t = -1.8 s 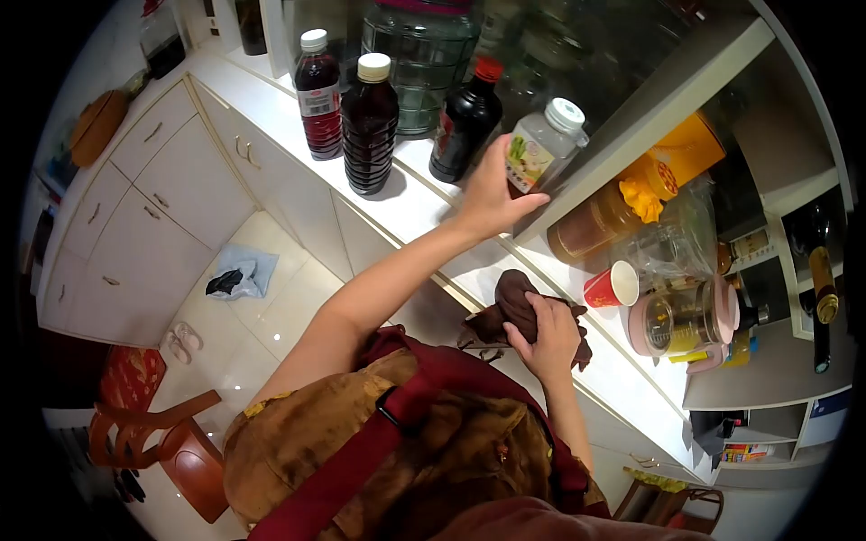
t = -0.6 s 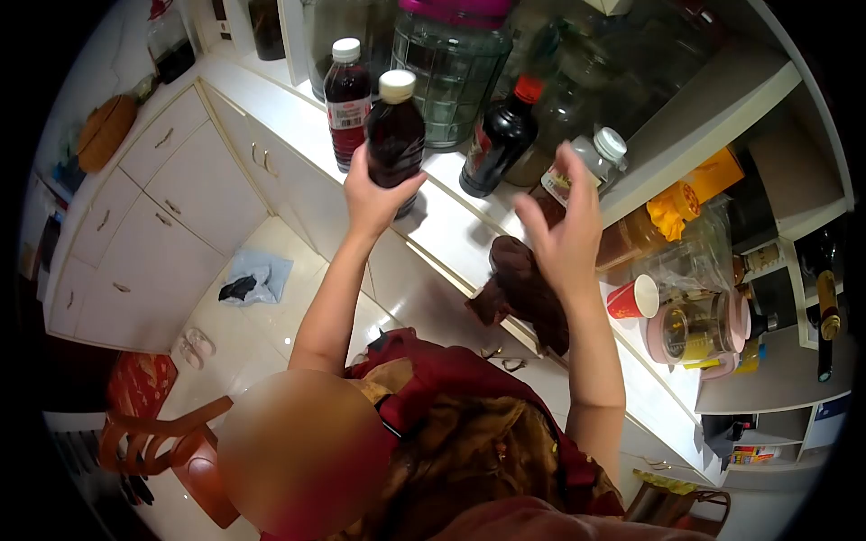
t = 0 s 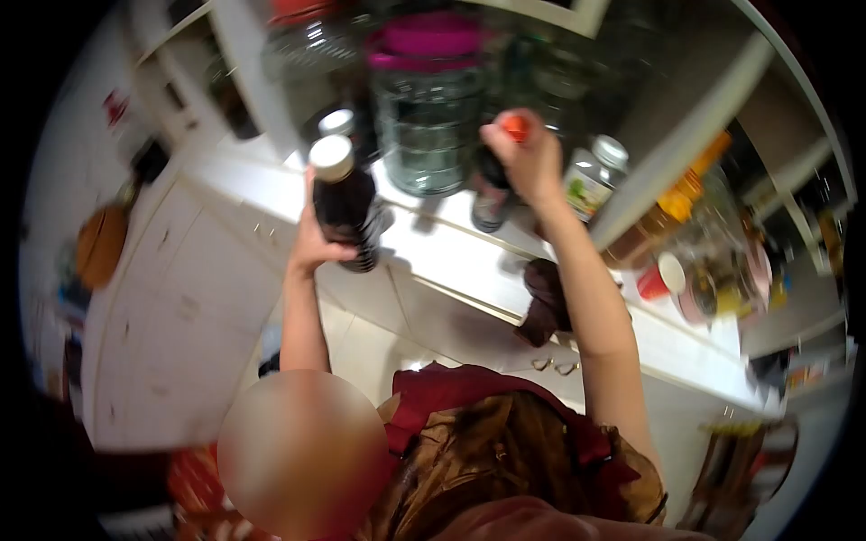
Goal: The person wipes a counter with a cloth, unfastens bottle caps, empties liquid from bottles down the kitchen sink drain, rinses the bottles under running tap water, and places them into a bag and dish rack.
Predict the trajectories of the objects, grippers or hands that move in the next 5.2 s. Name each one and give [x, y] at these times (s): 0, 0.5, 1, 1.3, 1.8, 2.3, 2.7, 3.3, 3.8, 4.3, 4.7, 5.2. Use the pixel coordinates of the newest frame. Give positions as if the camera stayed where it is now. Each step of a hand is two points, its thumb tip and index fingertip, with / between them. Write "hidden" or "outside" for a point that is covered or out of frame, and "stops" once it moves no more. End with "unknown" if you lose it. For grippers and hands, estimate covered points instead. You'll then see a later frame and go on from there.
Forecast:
plastic bottle with red and white label: [346, 142] [349, 146] [359, 216] [493, 274] [687, 321] [743, 352] [774, 373] [782, 373] [795, 431] [801, 458] [806, 436] [811, 413]
ribbed unlabelled plastic bottle: [345, 210] [377, 204] [318, 287] [480, 379] [681, 395] [751, 397] [780, 402] [792, 392] [799, 442] [801, 455] [799, 444] [811, 419]
dark sauce bottle with red neck ring: [495, 183] [485, 186] [624, 333] [695, 384] [721, 422] [724, 445] [740, 431] [736, 454] [745, 485] [743, 514] [753, 508] [768, 491]
red bottle cap: [514, 128] [491, 140] [683, 303] [737, 376] [751, 423] [754, 448] [766, 423] [760, 453] [763, 487] [758, 520] [768, 510] [782, 489]
white bottle cap: [336, 123] [346, 118] [268, 142] [388, 190] [744, 259] [791, 304] [809, 350] [815, 334] [816, 413] hidden hidden [823, 401]
cream bottle cap: [332, 154] [374, 151] [442, 185] [523, 232] [720, 385] [789, 366] [804, 392] [819, 349] [816, 425] hidden [816, 432] [824, 406]
left hand: [353, 254]/[326, 174] [383, 237]/[362, 163] [348, 269]/[358, 178] [466, 340]/[527, 200] [658, 373]/[712, 312] [723, 386]/[772, 336] [757, 411]/[792, 351] [777, 393]/[794, 367] [781, 449]/[805, 430] [795, 463]/[799, 455] [793, 452]/[801, 439] [807, 428]/[809, 418]
right hand: [486, 130]/[502, 126] [473, 146]/[489, 139] [663, 302]/[672, 296] [728, 369]/[734, 369] [749, 410]/[750, 414] [755, 435]/[755, 439] [763, 415]/[764, 418] [760, 442]/[759, 446] [765, 478]/[765, 481] [760, 512]/[760, 515] [770, 504]/[768, 507] [783, 483]/[781, 486]

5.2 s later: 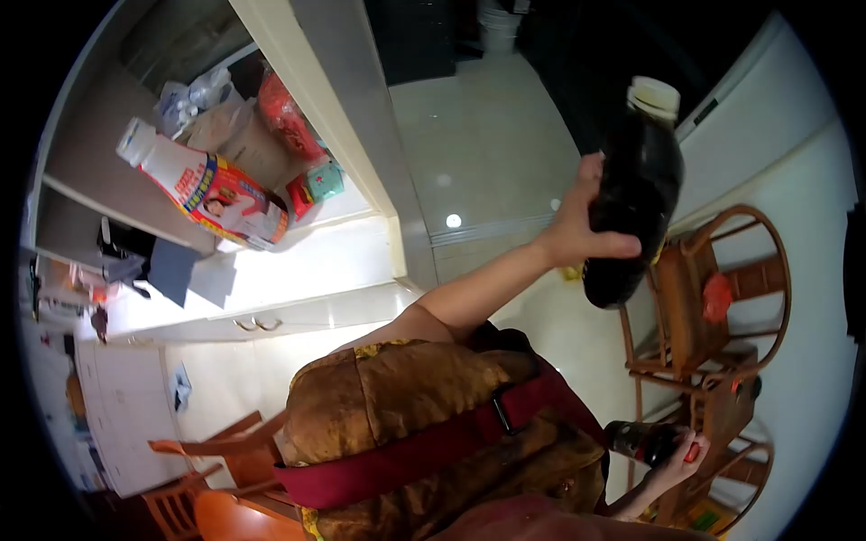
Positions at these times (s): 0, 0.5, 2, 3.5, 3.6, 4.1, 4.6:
plastic bottle with red and white label: [487, 197] [591, 107] [359, 2] [235, 21] [232, 20] [213, 30] [214, 28]
ribbed unlabelled plastic bottle: [632, 203] [547, 126] [361, 4] [232, 23] [230, 21] [212, 32] [212, 30]
dark sauce bottle with red neck ring: [647, 442] [686, 251] outside [287, 5] [278, 9] [234, 31] [223, 39]
red bottle cap: [691, 452] [727, 231] outside outside outside [229, 21] [219, 30]
white bottle cap: [444, 85] [546, 26] outside [216, 21] [215, 20] [202, 32] [214, 26]
cream bottle cap: [654, 97] [478, 29] outside [209, 23] [210, 22] [198, 35] [212, 30]
left hand: [630, 252]/[637, 199] [537, 155]/[560, 103] [371, 3]/[352, 5] [238, 20]/[231, 26] [235, 18]/[229, 24] [217, 28]/[212, 33] [212, 29]/[215, 30]
right hand: [692, 431]/[686, 441] [712, 220]/[716, 222] outside outside outside [225, 24]/[229, 23] [218, 32]/[219, 29]

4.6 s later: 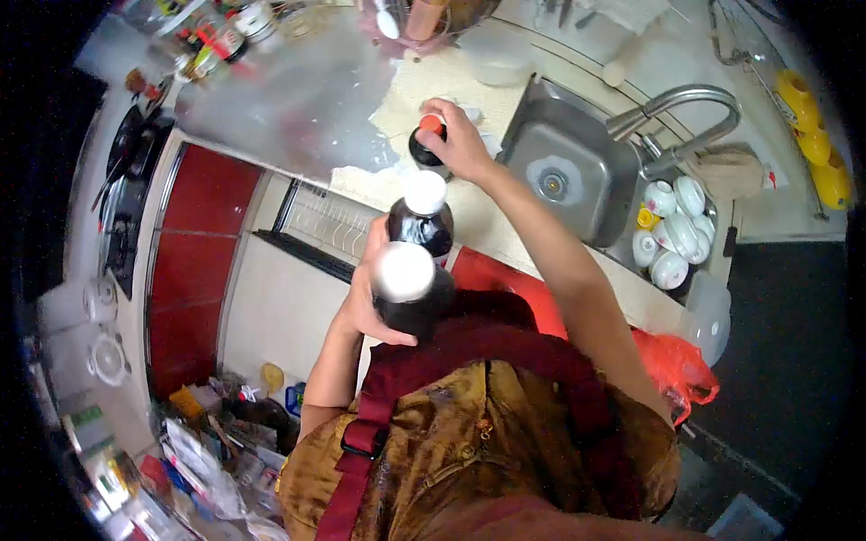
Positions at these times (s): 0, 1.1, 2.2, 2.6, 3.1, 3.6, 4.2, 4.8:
plastic bottle with red and white label: [421, 227] [567, 215] [566, 228] [567, 238] [586, 222] [590, 210] [587, 218] [586, 210]
ribbed unlabelled plastic bottle: [410, 295] [548, 213] [551, 213] [564, 200] [574, 193] [576, 175] [567, 186] [568, 179]
white bottle cap: [425, 191] [588, 151] hidden hidden hidden hidden hidden hidden
cream bottle cap: [403, 270] [558, 154] [561, 165] [589, 195] hidden hidden hidden hidden
left hand: [414, 340]/[419, 245] [551, 215]/[554, 207] [553, 188]/[558, 209] [564, 171]/[581, 194] [566, 164]/[583, 181] [560, 150]/[588, 172] [557, 157]/[580, 180] [554, 146]/[578, 175]
right hand: [423, 127]/[433, 103] [584, 145]/[582, 143] [562, 157]/[552, 163] [587, 176]/[580, 185] [605, 223]/[606, 190] [619, 207]/[614, 193] [644, 171]/[640, 171] [651, 137]/[668, 135]

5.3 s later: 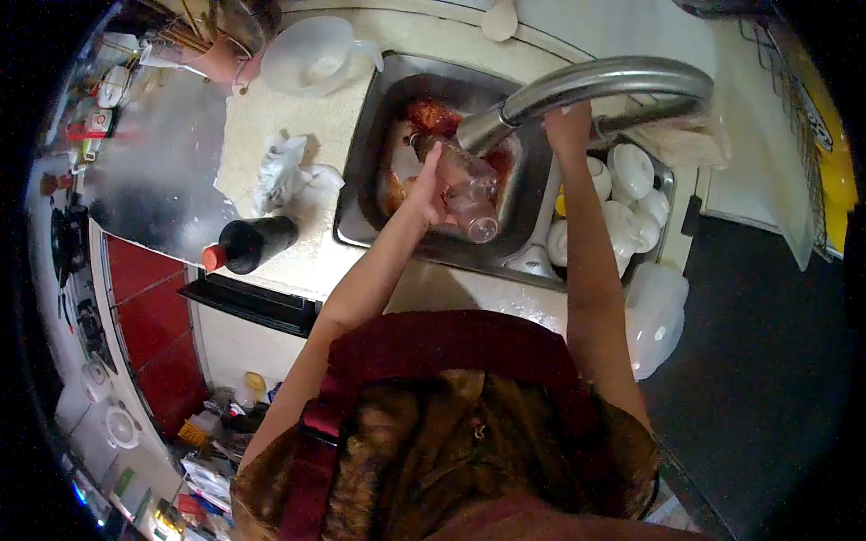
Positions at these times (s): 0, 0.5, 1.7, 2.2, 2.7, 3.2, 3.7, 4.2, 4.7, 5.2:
plastic bottle with red and white label: [474, 210] [488, 177] [413, 154] [426, 166] [443, 231] [439, 239] [441, 258] [558, 441] [619, 494] [590, 472]
ribbed unlabelled plastic bottle: [453, 162] [462, 132] [447, 181] [456, 200] [417, 194] [384, 232] [404, 286] [475, 417] [595, 513] [620, 469]
metal tap lever: [560, 108] [552, 115] hidden hidden [539, 95] [556, 96] [579, 114] stops
left hand: [439, 140]/[476, 165] [467, 111]/[484, 136] [456, 209]/[435, 178] [458, 224]/[442, 196] [406, 169]/[443, 176] [355, 201]/[423, 181] [382, 266]/[414, 229] [418, 360]/[461, 305] [557, 464]/[598, 440] [586, 429]/[611, 402]
right hand: [543, 95]/[577, 87] [530, 109]/[545, 91] [484, 144]/[479, 137] [508, 164]/[509, 144] [520, 99]/[530, 88] [554, 108]/[553, 94] [432, 232]/[438, 213] [507, 382]/[543, 343] [618, 480]/[626, 482] [560, 441]/[574, 423]

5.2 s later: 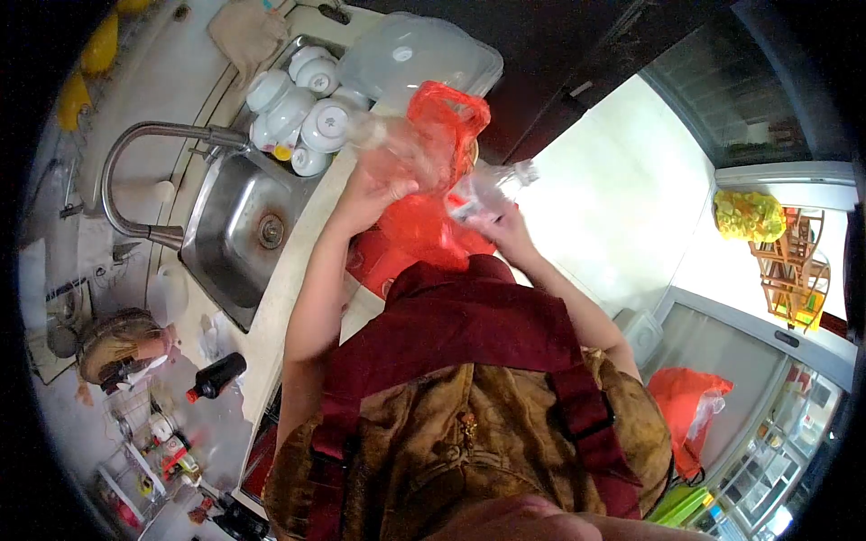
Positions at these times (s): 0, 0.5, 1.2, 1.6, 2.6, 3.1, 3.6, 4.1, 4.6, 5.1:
plastic bottle with red and white label: [484, 192] [481, 157] [459, 132] [458, 125] [398, 163] [390, 177] [390, 177] [390, 177] hidden hidden
ribbed unlabelled plastic bottle: [399, 149] [417, 171] [417, 167] [390, 185] [390, 185] [390, 185] hidden hidden hidden hidden
red plastic bag: [440, 162] [431, 176] [432, 171] [425, 166] [405, 172] [400, 169] [415, 167] [395, 175] [391, 185] [284, 284]
left hand: [414, 185]/[396, 140] [427, 199]/[407, 153] [409, 207]/[384, 171] [401, 257]/[393, 217] [343, 224]/[349, 224] [336, 220]/[344, 215] [339, 212]/[350, 204] [350, 218]/[330, 185] [315, 238]/[282, 228] [231, 365]/[223, 399]
right hand: [467, 220]/[473, 188] [479, 164]/[493, 128] [461, 147]/[476, 112] [459, 137]/[482, 104] [424, 164]/[418, 148] [422, 135]/[427, 122] [478, 126]/[465, 109] [452, 157]/[443, 133] [414, 104]/[421, 90] [393, 176]/[362, 141]

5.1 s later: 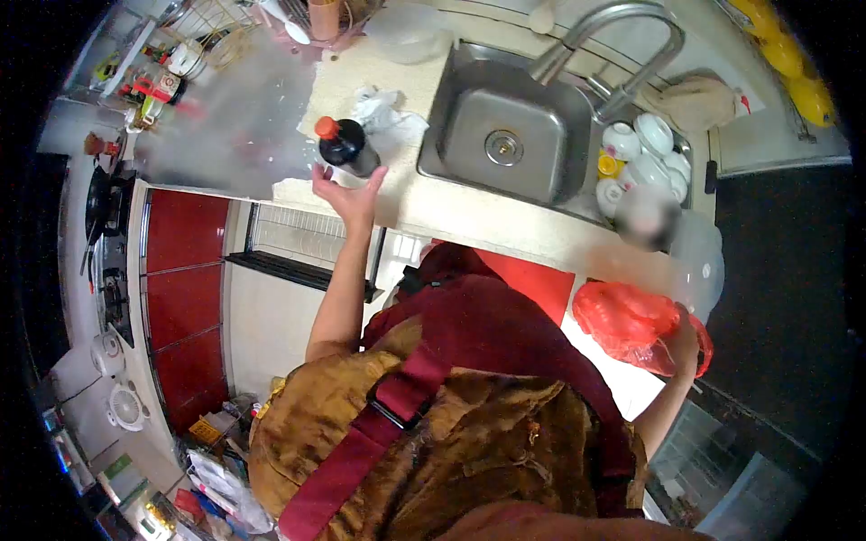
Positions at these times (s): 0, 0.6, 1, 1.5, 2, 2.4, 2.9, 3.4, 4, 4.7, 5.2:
dark sauce bottle with red neck ring: [349, 150] [356, 159] [467, 136] [481, 160] [484, 159] [463, 153] [507, 133] [535, 136] [451, 154] [436, 146] [432, 121]
red bottle cap: [326, 128] [345, 129] [497, 80] [535, 79] [529, 108] [570, 62] [601, 93] [603, 98] [608, 126] [617, 121] [620, 118]
red plastic bag: [636, 325] [644, 232] stops
left hand: [380, 168]/[317, 164] [383, 174]/[343, 150] [475, 156]/[449, 113] [479, 197]/[485, 148] [483, 195]/[481, 143] [469, 192]/[461, 133] [510, 155]/[507, 82] [533, 145]/[542, 75] [448, 183]/[434, 142] [426, 171]/[423, 136] [423, 146]/[429, 114]
right hand: [661, 331]/[677, 299] [699, 316]/[711, 287] [488, 94]/[498, 99] [532, 137]/[503, 115] [522, 143]/[520, 127] [565, 113]/[551, 88] [600, 116]/[596, 97] [602, 122]/[596, 106] [597, 144]/[594, 137] [603, 137]/[600, 128] [603, 133]/[602, 127]

